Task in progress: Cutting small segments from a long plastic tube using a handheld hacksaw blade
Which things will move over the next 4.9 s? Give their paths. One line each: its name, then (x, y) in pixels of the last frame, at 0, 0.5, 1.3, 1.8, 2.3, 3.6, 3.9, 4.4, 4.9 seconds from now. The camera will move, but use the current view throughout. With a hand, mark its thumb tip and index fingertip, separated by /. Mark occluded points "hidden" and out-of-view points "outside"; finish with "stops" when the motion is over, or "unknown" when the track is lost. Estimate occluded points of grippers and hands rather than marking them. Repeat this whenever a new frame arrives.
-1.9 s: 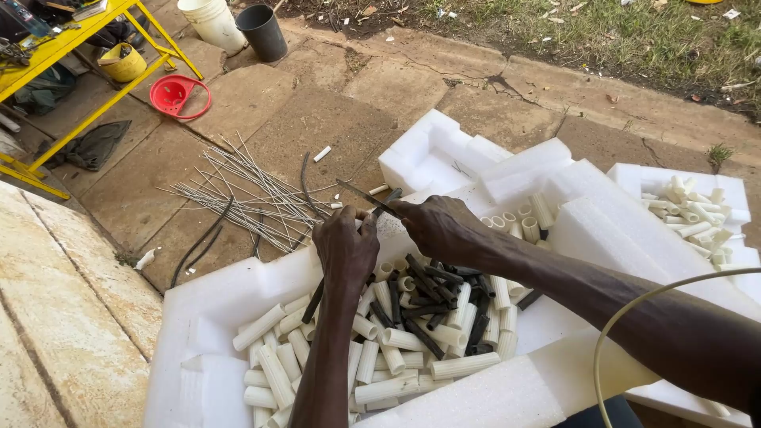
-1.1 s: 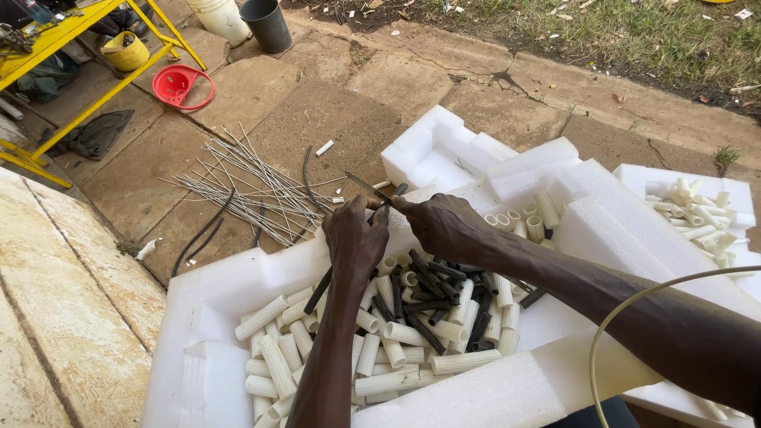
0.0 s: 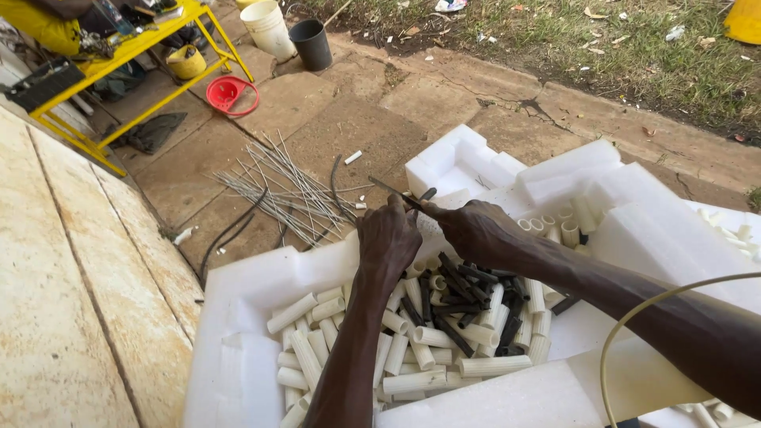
hacksaw blade: (410, 201) (396, 211) (401, 208) (407, 208) (407, 209) (399, 204) (404, 211) (398, 207) (395, 207)
long black plastic tube: (385, 240) (365, 249) (369, 245) stops
left hand: (415, 211)/(405, 217) (391, 225)/(387, 221) (400, 218)/(396, 220) (401, 214)/(398, 217) (401, 215)/(396, 218) (402, 214)/(399, 219) (397, 217)/(396, 220) stops
right hand: (442, 223)/(427, 214) (419, 231)/(405, 221) (427, 221)/(419, 221) (441, 231)/(427, 221) (428, 228)/(428, 237) (416, 244)/(418, 249) (426, 231)/(418, 229) (415, 225)/(413, 228) (420, 229)/(409, 223)

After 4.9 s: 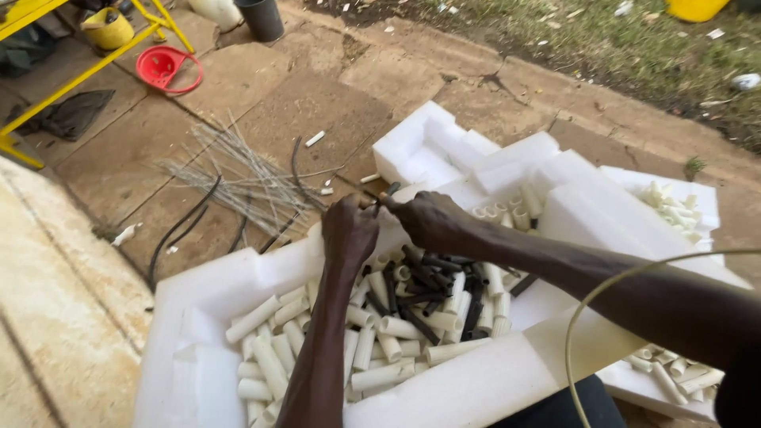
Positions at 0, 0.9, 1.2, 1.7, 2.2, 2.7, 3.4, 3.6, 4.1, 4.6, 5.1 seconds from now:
hacksaw blade: (376, 197) (390, 204) (397, 209) (371, 198) (372, 198) (370, 195) (380, 203) (397, 211) (401, 215) (397, 214) (393, 215)
right hand: (405, 221)/(392, 214) (414, 220)/(406, 221) (438, 241)/(412, 220) (398, 224)/(380, 209) (398, 219)/(391, 217) (384, 206)/(374, 202) (411, 224)/(398, 216) (424, 232)/(418, 230) (442, 240)/(420, 225) (432, 243)/(411, 226) (428, 248)/(407, 230)

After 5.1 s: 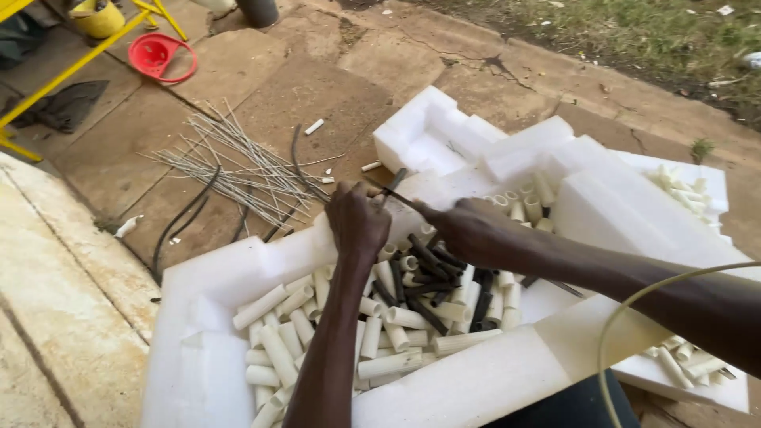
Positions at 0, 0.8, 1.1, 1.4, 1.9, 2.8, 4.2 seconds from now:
hacksaw blade: (407, 202) (420, 207) (431, 205) (417, 129) (441, 196) (411, 182) (416, 208)
long black plastic tube: (359, 229) (357, 226) (356, 222) (363, 206) (372, 206) (394, 263) (389, 262)
left hand: (379, 199)/(379, 200) (377, 199)/(376, 198) (375, 195)/(379, 191) (381, 188)/(385, 185) (389, 183)/(398, 178) (390, 193)/(390, 200) (385, 206)/(390, 209)
right hand: (444, 236)/(421, 217) (451, 232)/(432, 223) (467, 228)/(442, 220) (418, 142)/(410, 133) (421, 183)/(416, 209) (421, 191)/(411, 187) (448, 224)/(447, 229)

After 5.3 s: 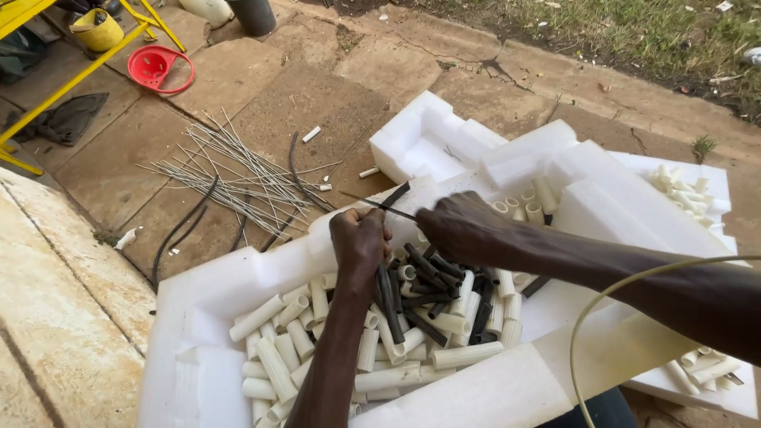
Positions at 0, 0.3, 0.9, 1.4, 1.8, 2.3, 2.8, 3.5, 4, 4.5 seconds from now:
hacksaw blade: (407, 215) (400, 216) (400, 201) (402, 185) (401, 192) (416, 188) (414, 175) (398, 208) (394, 208) (392, 206)
long black plastic tube: (382, 267) (376, 267) (372, 262) (368, 273) (368, 277) (395, 258) (363, 210) (363, 205) (354, 200) (343, 196)
short black tube segment: hidden hidden hidden (414, 195) (418, 220) hidden hidden hidden hidden hidden
left hand: (378, 215)/(385, 219) (374, 215)/(379, 220) (373, 210)/(378, 217) (379, 208)/(383, 210) (388, 205)/(395, 204) (390, 216)/(405, 206) (392, 205)/(386, 205) (385, 198)/(383, 219) (381, 197)/(379, 218) (371, 197)/(379, 221)
right hand: (443, 232)/(436, 239) (425, 232)/(418, 230) (411, 213)/(417, 227) (395, 190)/(405, 199) (395, 196)/(406, 221) (408, 194)/(427, 209) (416, 180)/(425, 195) (411, 223)/(422, 232) stops

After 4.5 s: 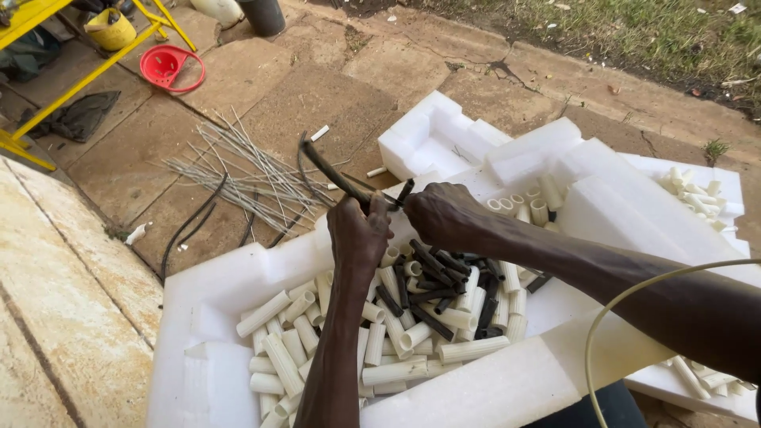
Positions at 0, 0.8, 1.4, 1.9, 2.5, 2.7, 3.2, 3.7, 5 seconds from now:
hacksaw blade: (398, 202) (464, 193) (422, 180) (394, 203) (397, 203) (406, 212) (423, 219) (401, 203) (405, 238)
long black plastic tube: (351, 190) (337, 192) (329, 184) (339, 198) (357, 201) (356, 202) (373, 213) (361, 204) (335, 188)
left hand: (378, 191)/(386, 216) (375, 198)/(390, 221) (368, 181)/(378, 192) (361, 186)/(365, 213) (369, 191)/(372, 211) (363, 195)/(371, 209) (370, 192)/(379, 207) (362, 184)/(377, 202) (352, 181)/(370, 204)
right hand: (420, 222)/(423, 225) (447, 201)/(463, 212) (414, 193)/(412, 213) (396, 227)/(416, 223) (398, 235)/(406, 215) (390, 249)/(402, 225) (391, 232)/(407, 249) (393, 221)/(411, 224) (386, 260)/(407, 263)

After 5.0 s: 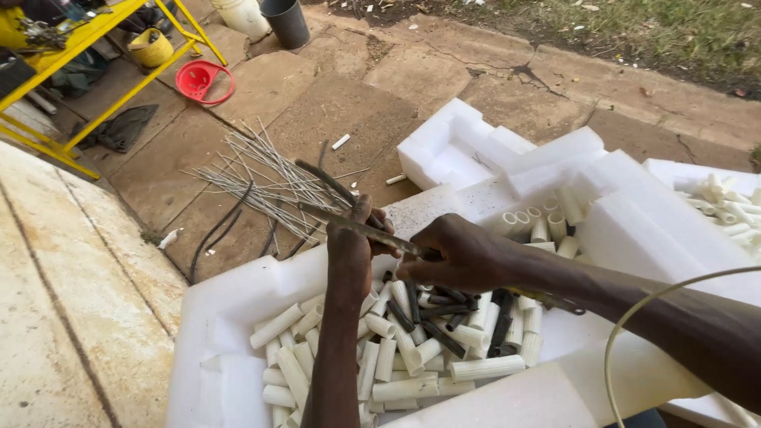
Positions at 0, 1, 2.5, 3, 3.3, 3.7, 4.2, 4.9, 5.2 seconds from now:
hacksaw blade: (419, 251) (463, 200) (466, 216) (473, 197) (470, 183) (439, 187) (416, 191) (407, 191) (452, 166)
long black plastic tube: (351, 200) (356, 201) (365, 238) (385, 228) (392, 220) (391, 219) (390, 227) (385, 225) (393, 213)
left hand: (368, 194)/(385, 216) (327, 194)/(330, 206) (366, 247)/(364, 249) (401, 227)/(401, 222) (402, 219)/(399, 218) (407, 211)/(409, 204) (413, 210)/(412, 209) (410, 207)/(410, 208) (409, 202)/(409, 202)
right hand: (399, 274)/(420, 276) (421, 196)/(437, 215) (431, 215)/(451, 231) (438, 203)/(454, 214) (441, 179)/(445, 188) (435, 190)/(422, 179) (432, 211)/(414, 194) (426, 207)/(412, 203) (446, 163)/(439, 149)

